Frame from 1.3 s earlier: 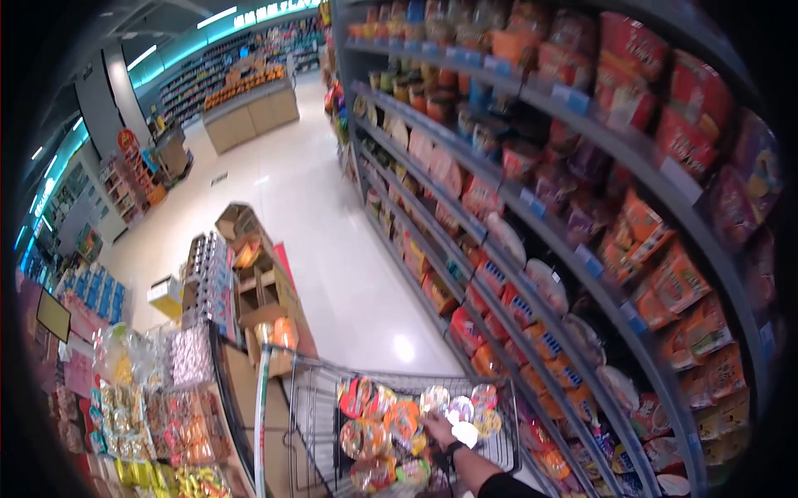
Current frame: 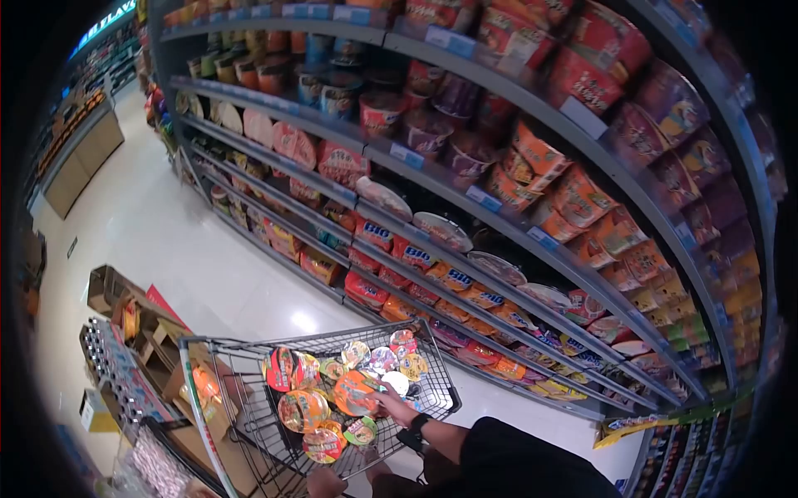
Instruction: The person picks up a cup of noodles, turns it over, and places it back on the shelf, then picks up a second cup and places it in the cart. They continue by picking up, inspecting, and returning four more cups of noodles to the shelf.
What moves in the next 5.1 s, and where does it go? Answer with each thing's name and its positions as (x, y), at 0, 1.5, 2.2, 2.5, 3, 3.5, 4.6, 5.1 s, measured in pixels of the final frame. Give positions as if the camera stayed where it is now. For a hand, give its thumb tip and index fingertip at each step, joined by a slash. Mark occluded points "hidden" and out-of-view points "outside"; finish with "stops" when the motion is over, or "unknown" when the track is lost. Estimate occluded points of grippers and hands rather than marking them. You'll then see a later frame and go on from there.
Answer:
orange noodle cup with white bowl picture: (355, 393) (411, 450) (571, 359) (578, 337) (608, 314) (620, 313) (623, 316) (629, 341)
left hand: (343, 481)/(331, 478) outside/(367, 423) (599, 406)/(558, 320) (606, 371)/(561, 300) (611, 247)/(615, 216) (613, 203)/(618, 193) (556, 179)/(537, 132) (549, 170)/(511, 125)
right hand: (369, 396)/(376, 384) (478, 481)/(466, 424) (600, 399)/(599, 320) (613, 363)/(601, 295) (649, 335)/(613, 272) (660, 332)/(624, 276) (666, 336)/(630, 287) (659, 367)/(647, 320)

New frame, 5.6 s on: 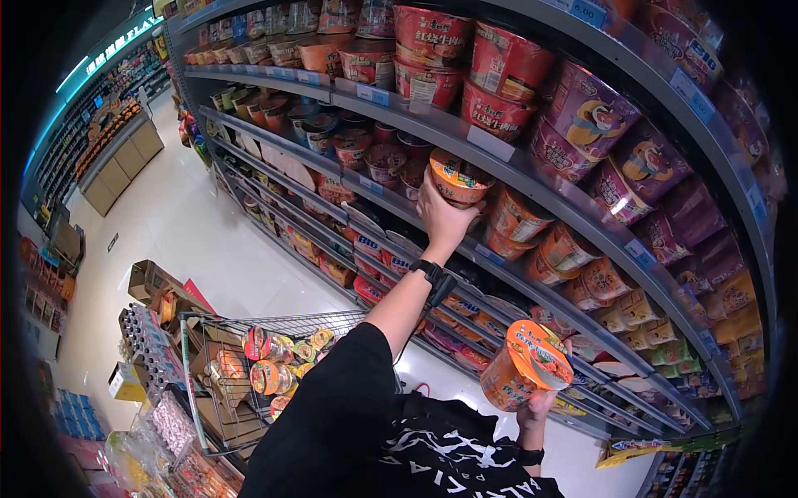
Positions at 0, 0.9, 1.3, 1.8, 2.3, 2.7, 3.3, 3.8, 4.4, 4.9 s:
orange noodle cup with white bowl picture: (526, 365) (471, 306) (454, 193) (462, 184) stops
orange noodle cup with black bowl picture: (458, 179) (334, 352) (304, 358) (289, 341) (237, 239) (271, 38) (322, 22) stops
left hand: (479, 203)/(424, 167) (358, 372)/(325, 334) (327, 391)/(292, 349) (316, 367)/(279, 338) (278, 267)/(251, 244) (303, 49)/(259, 47) (338, 30)/(295, 20) (323, 304)/(309, 281) (323, 395)/(307, 382) (312, 417)/(297, 413)
right hand: (534, 403)/(562, 347) (433, 348)/(511, 301) (420, 215)/(479, 198) (443, 191)/(476, 177) (427, 244)/(439, 224) (451, 273)/(452, 258) (479, 274)/(480, 266) (431, 272)/(431, 267) (330, 329)/(326, 321) (310, 318)/(305, 309)

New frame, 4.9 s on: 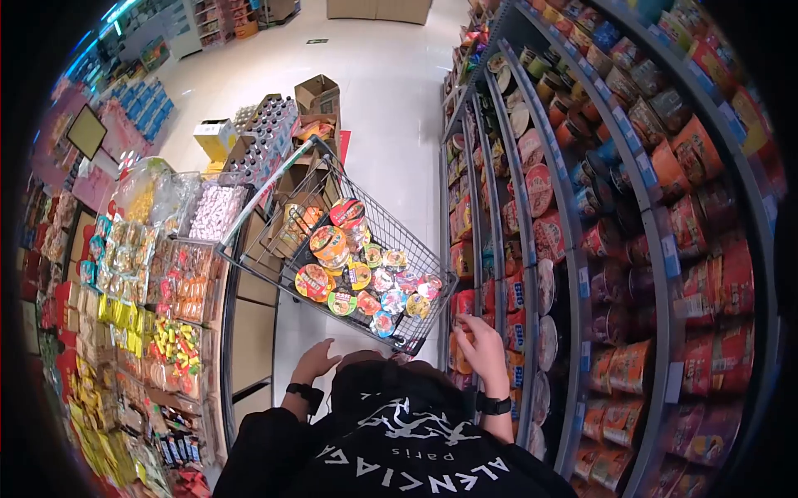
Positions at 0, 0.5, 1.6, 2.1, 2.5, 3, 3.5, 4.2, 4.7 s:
orange noodle cup with black bowl picture: (329, 244) (329, 244) (330, 239) (332, 256) (351, 275) (377, 266) (422, 328) (402, 406) (378, 412)
left hand: (342, 358)/(332, 339) (352, 346)/(346, 327) (330, 260)/(323, 233) (336, 272)/(337, 250) (356, 268)/(357, 267) (365, 253)/(379, 263) (259, 240)/(248, 213) (240, 244)/(233, 233) (248, 242)/(238, 238)
right hand: (459, 331)/(462, 318) (480, 302)/(480, 290) (406, 367)/(424, 367) (384, 362)/(400, 360) (379, 353)/(399, 352) (372, 291)/(416, 277) (434, 378)/(457, 347) (408, 458)/(450, 424) (378, 462)/(427, 432)

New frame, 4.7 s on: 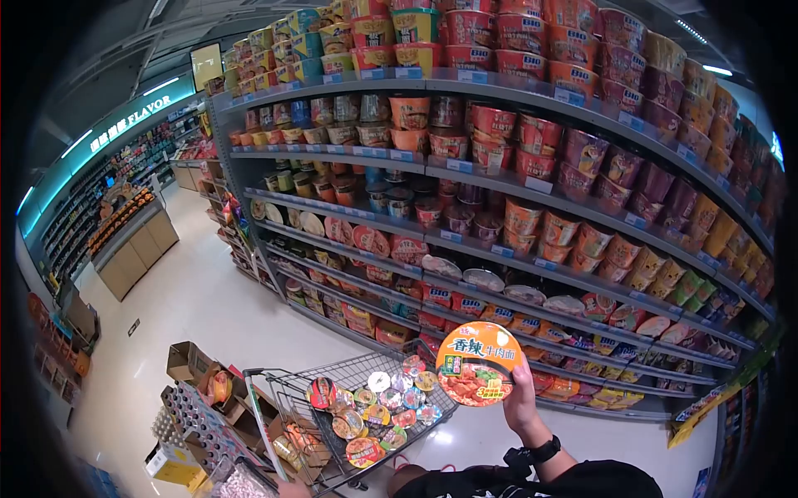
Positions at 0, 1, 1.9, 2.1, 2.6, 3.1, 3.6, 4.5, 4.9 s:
orange noodle cup with black bowl picture: (480, 364) (483, 363) (527, 373) (524, 374) (448, 393) (428, 402) (442, 395) (366, 365) (363, 341)
wire shopping cart: (358, 411) (398, 398) (454, 398) (457, 401) (498, 317) stops
left hand: (298, 473)/(289, 481) (300, 429)/(289, 430) (364, 399)/(351, 403) (385, 412)/(366, 408) (448, 431)/(421, 370) (417, 406)/(392, 370) (447, 411)/(417, 377) (331, 376)/(348, 358) (350, 365)/(334, 313)
right hand: (516, 368)/(504, 343) (503, 367)/(497, 346) (553, 382)/(549, 363) (550, 381)/(543, 364) (490, 392)/(480, 366) (458, 444)/(478, 358) (479, 399)/(480, 367) (386, 361)/(411, 335) (346, 351)/(390, 309)

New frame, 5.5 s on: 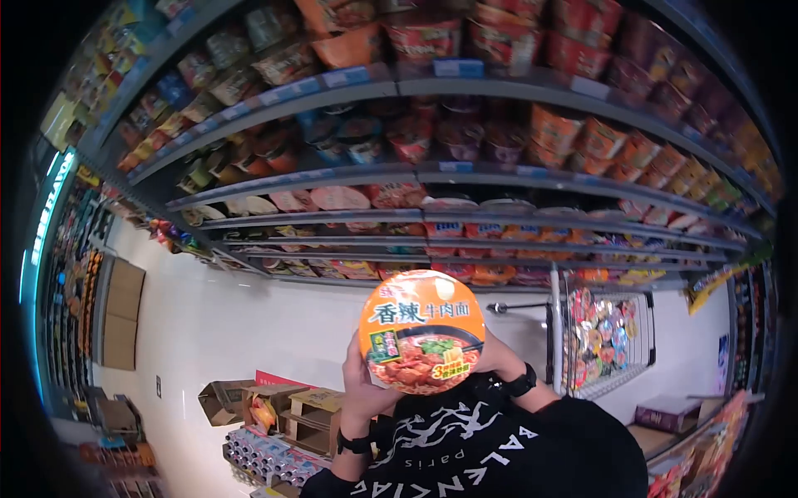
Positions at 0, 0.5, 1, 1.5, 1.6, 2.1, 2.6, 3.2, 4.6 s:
orange noodle cup with black bowl picture: (421, 332) (388, 255) (309, 181) (274, 63) (275, 51) (301, 40) (299, 28) (297, 28) hidden
left hand: (416, 379)/(371, 325) (396, 290)/(325, 233) (285, 191)/(230, 169) (257, 68)/(191, 61) (258, 57)/(194, 53) (265, 39)/(236, 29) (277, 28)/(221, 19) (313, 195)/(298, 168) (555, 320)/(564, 309)
right hand: (435, 381)/(432, 299) (391, 271)/(408, 192) (296, 189)/(308, 149) (327, 145)/(328, 149) (331, 141)/(331, 146) (348, 140)/(353, 125) (337, 165)/(348, 145) (502, 274)/(496, 277) (559, 359)/(558, 355)

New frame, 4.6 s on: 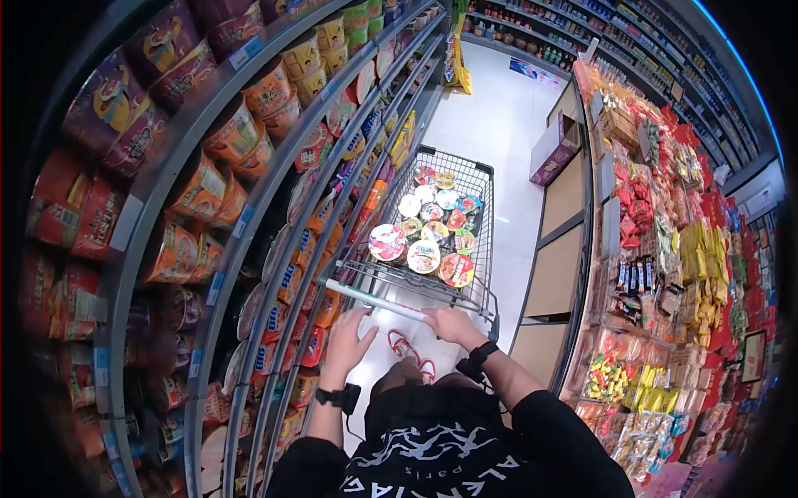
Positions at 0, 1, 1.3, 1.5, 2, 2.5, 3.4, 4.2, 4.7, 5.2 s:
red noodle cup: (388, 242) (379, 241) (379, 242) (375, 245) (387, 252) (505, 289) outside (349, 495) (354, 467) (345, 456)
wire shopping cart: (428, 230) (412, 201) (415, 204) (413, 207) (394, 223) (395, 269) (391, 334) stops
left hand: (375, 329)/(368, 311) (367, 263)/(360, 267) (366, 266)/(360, 270) (363, 269)/(357, 273) (359, 284)/(348, 289) (372, 305)/(362, 305) outside/(341, 473) (327, 491)/(324, 459) (320, 470)/(342, 450) (324, 469)/(324, 452)
right hand: (426, 319)/(423, 313) (388, 243)/(396, 241) (384, 246)/(390, 241) (382, 245)/(385, 241) (399, 256)/(403, 242) (514, 309)/(521, 275) (413, 495)/(368, 456) outside/(356, 458) (376, 446)/(369, 421) (377, 423)/(372, 413)

